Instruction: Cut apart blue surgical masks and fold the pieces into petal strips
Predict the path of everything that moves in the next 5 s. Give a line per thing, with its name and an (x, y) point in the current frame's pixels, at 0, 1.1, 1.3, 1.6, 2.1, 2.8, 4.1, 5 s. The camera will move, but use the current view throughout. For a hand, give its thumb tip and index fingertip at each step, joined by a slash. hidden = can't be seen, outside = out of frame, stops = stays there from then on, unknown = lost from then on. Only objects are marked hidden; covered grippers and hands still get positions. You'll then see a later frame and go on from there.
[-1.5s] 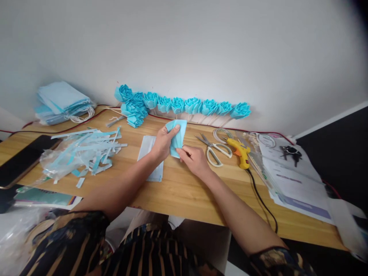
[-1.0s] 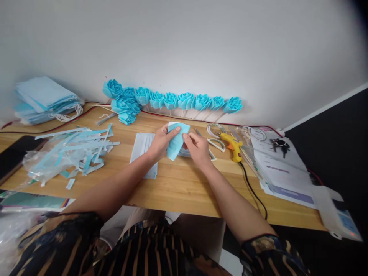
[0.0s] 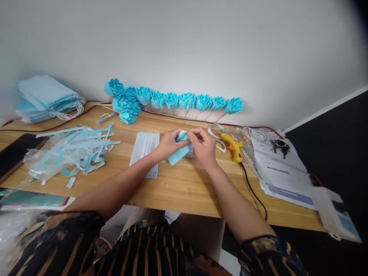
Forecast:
blue surgical mask piece: (181, 149) (172, 130) (170, 129) (171, 130) (177, 137) (183, 140) (192, 134) (196, 132)
left hand: (193, 141)/(183, 141) (172, 119)/(169, 121) (172, 119)/(170, 122) (174, 120)/(170, 123) (181, 126)/(177, 128) (185, 130)/(181, 134) (179, 128)/(177, 129) (184, 125)/(180, 131)
right hand: (189, 133)/(187, 136) (172, 146)/(178, 156) (169, 148)/(176, 157) (171, 146)/(180, 156) (178, 137)/(187, 150) (195, 127)/(192, 129) (209, 125)/(207, 126) (213, 125)/(213, 126)

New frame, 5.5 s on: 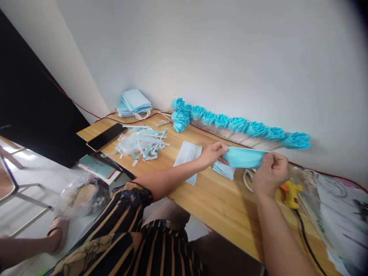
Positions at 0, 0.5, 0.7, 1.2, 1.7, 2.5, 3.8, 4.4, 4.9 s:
blue surgical mask piece: (245, 158) (243, 159) (245, 158) (244, 158) (244, 157) (244, 157) (240, 160) (229, 152) (224, 146)
left hand: (233, 146)/(226, 150) (229, 147)/(226, 150) (231, 147)/(226, 150) (230, 147)/(226, 150) (230, 148)/(226, 150) (234, 148)/(226, 150) (236, 146)/(235, 146) (230, 141)/(225, 142) (222, 134)/(217, 140)
right hand: (269, 155)/(266, 155) (270, 155)/(269, 154) (269, 154)/(268, 154) (271, 153)/(268, 154) (271, 153)/(267, 154) (272, 152)/(266, 155) (263, 152)/(259, 153) (246, 152)/(237, 146) (222, 161)/(225, 150)

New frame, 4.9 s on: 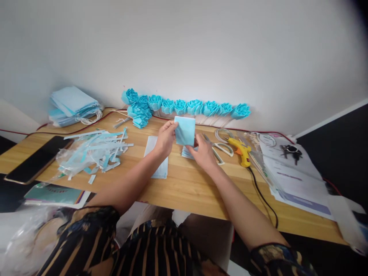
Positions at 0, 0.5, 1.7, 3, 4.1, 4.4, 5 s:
blue surgical mask piece: (185, 131) (187, 135) (205, 139) (193, 134) (191, 145) (196, 146) (204, 139)
left hand: (179, 121)/(176, 127) (184, 124)/(182, 128) (197, 142)/(192, 142) (189, 126)/(185, 126) (192, 134)/(190, 137) (197, 140)/(193, 141) (197, 139)/(191, 141)
right hand: (187, 146)/(188, 135) (195, 137)/(193, 125) (221, 126)/(217, 130) (189, 141)/(190, 136) (199, 134)/(195, 133) (207, 131)/(206, 134) (220, 127)/(217, 127)

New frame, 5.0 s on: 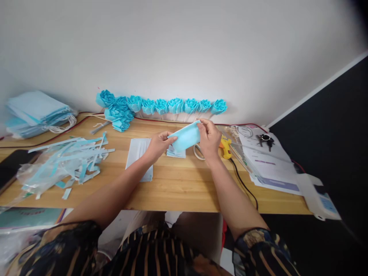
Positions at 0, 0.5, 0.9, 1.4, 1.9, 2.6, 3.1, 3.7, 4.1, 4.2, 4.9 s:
blue surgical mask piece: (186, 136) (190, 139) (177, 150) (175, 146) (167, 130) (170, 140) (173, 148) (166, 132) (165, 135) (168, 138) (173, 152)
left hand: (179, 138)/(175, 140) (182, 141)/(176, 144) (182, 141)/(181, 136) (177, 134)/(172, 135) (159, 118)/(159, 123) (171, 129)/(168, 132) (181, 141)/(178, 134) (166, 125)/(163, 124) (169, 127)/(164, 127) (172, 131)/(168, 130) (182, 142)/(177, 144)
right hand: (199, 123)/(197, 123) (204, 122)/(201, 124) (183, 134)/(180, 135) (177, 135)/(178, 126) (170, 145)/(172, 146) (179, 132)/(176, 129) (179, 134)/(179, 137) (167, 144)/(172, 150) (166, 148)/(171, 153) (175, 138)/(175, 140) (177, 137)/(176, 140)

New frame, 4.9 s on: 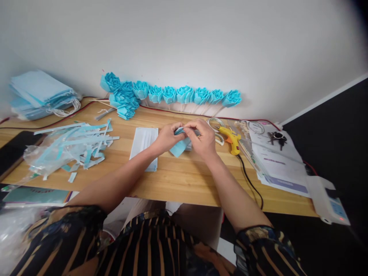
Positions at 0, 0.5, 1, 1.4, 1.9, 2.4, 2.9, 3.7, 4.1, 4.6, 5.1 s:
blue surgical mask piece: (179, 143) (178, 130) (180, 130) (181, 130) (175, 127) (169, 124) (175, 133) (182, 136) (188, 131) (193, 126) (193, 126)
left hand: (190, 134)/(184, 135) (182, 122)/(179, 120) (180, 118)/(176, 123) (183, 121)/(181, 121) (178, 117)/(175, 117) (168, 108)/(168, 111) (180, 119)/(177, 124) (187, 127)/(183, 130) (188, 128)/(183, 130) (188, 125)/(179, 129) (184, 123)/(179, 126)
right hand: (185, 127)/(184, 131) (192, 120)/(187, 124) (190, 122)/(193, 130) (190, 122)/(193, 131) (179, 130)/(180, 127) (174, 138)/(175, 142) (186, 127)/(182, 124) (190, 123)/(188, 124) (198, 118)/(198, 121) (207, 114)/(206, 117) (208, 114)/(209, 117)

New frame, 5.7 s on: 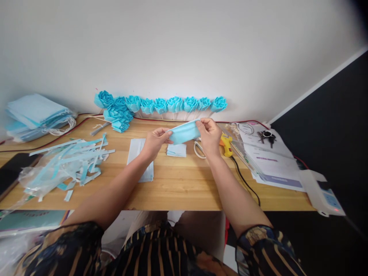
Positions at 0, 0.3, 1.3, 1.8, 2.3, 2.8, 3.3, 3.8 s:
blue surgical mask piece: (185, 133) (185, 133) (185, 135) (183, 134) (184, 134) (183, 134) (180, 133) (171, 142)
left hand: (175, 132)/(172, 133) (175, 132)/(172, 133) (173, 132)/(171, 136) (171, 129)/(170, 135) (172, 129)/(170, 135) (171, 129)/(169, 134) (169, 127)/(168, 129) (173, 133)/(174, 128)
right hand: (197, 121)/(198, 123) (197, 121)/(198, 123) (198, 122)/(198, 125) (197, 122)/(197, 126) (197, 123)/(197, 127) (196, 124)/(197, 126) (196, 122)/(194, 126) (171, 128)/(171, 131)

